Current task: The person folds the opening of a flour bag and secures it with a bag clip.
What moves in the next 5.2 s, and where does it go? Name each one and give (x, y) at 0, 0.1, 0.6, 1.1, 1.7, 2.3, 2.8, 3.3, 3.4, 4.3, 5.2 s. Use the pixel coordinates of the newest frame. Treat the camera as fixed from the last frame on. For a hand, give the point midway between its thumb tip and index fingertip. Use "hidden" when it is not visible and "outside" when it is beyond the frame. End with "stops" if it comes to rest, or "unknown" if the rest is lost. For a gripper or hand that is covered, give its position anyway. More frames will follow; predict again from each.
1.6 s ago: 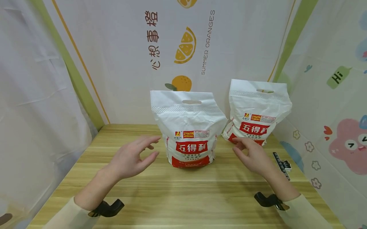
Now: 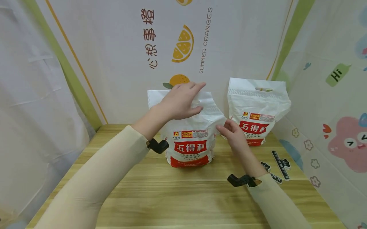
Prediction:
left hand: (201, 96) (202, 96) (199, 100) (196, 105) (196, 104) (193, 110) (195, 108) (195, 111) (195, 111) (195, 112) (194, 115)
right hand: (216, 122) (216, 122) (215, 121) (214, 122) (221, 125) (218, 128) (213, 126) (211, 126) (211, 126) (210, 127) (205, 121)

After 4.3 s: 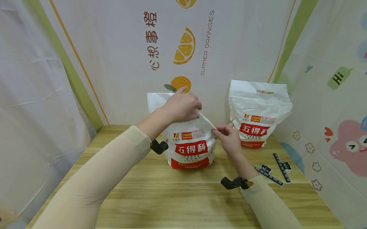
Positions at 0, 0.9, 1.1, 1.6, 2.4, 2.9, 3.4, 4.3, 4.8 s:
right hand: (211, 129) (206, 123) (205, 123) (202, 120) (206, 127) (206, 128) (211, 132) stops

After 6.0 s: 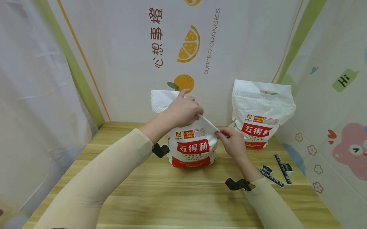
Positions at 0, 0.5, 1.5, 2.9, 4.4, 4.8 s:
black and white bag clip: (267, 175) (267, 175) hidden (265, 174) (262, 165) (261, 155)
right hand: (213, 132) (214, 133) (227, 138) (262, 168) (263, 163) (264, 154)

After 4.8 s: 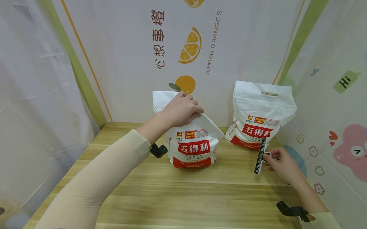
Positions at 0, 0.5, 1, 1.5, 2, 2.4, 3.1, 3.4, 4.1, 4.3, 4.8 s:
black and white bag clip: (261, 156) (264, 150) (264, 144) (262, 135) (260, 135) (260, 133) (239, 121) (229, 117) (218, 116) (217, 116) (211, 118)
right hand: (265, 155) (267, 150) (265, 144) (265, 136) (263, 137) (263, 133) (242, 122) (232, 118) (221, 116) (220, 116) (214, 118)

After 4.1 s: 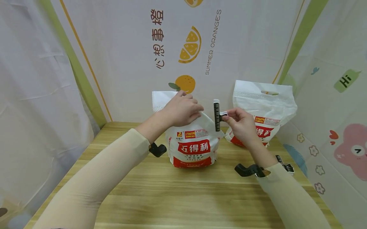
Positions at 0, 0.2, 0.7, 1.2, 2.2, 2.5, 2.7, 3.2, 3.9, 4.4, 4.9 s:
black and white bag clip: (218, 116) (217, 116) (211, 118) (209, 121) (207, 122) (207, 122) (207, 122) (208, 122) stops
left hand: (199, 113) (198, 112) (194, 110) (191, 108) (190, 107) (190, 107) (191, 107) (190, 106) (196, 106) (184, 95) (185, 96)
right hand: (221, 116) (220, 116) (214, 118) (212, 118) (208, 120) (209, 120) (208, 120) (213, 122) (218, 134) (218, 133) (217, 136)

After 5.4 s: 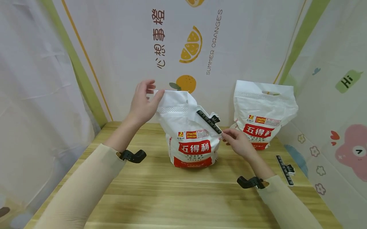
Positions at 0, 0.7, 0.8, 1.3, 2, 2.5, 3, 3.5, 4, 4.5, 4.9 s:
left hand: (158, 86) (158, 99) (158, 104) (162, 121) (165, 131) (164, 131) (165, 136) (174, 139) (180, 140) stops
right hand: (218, 134) (219, 135) (219, 134) (219, 135) (218, 136) (219, 138) (219, 139) (210, 142) (203, 146) stops

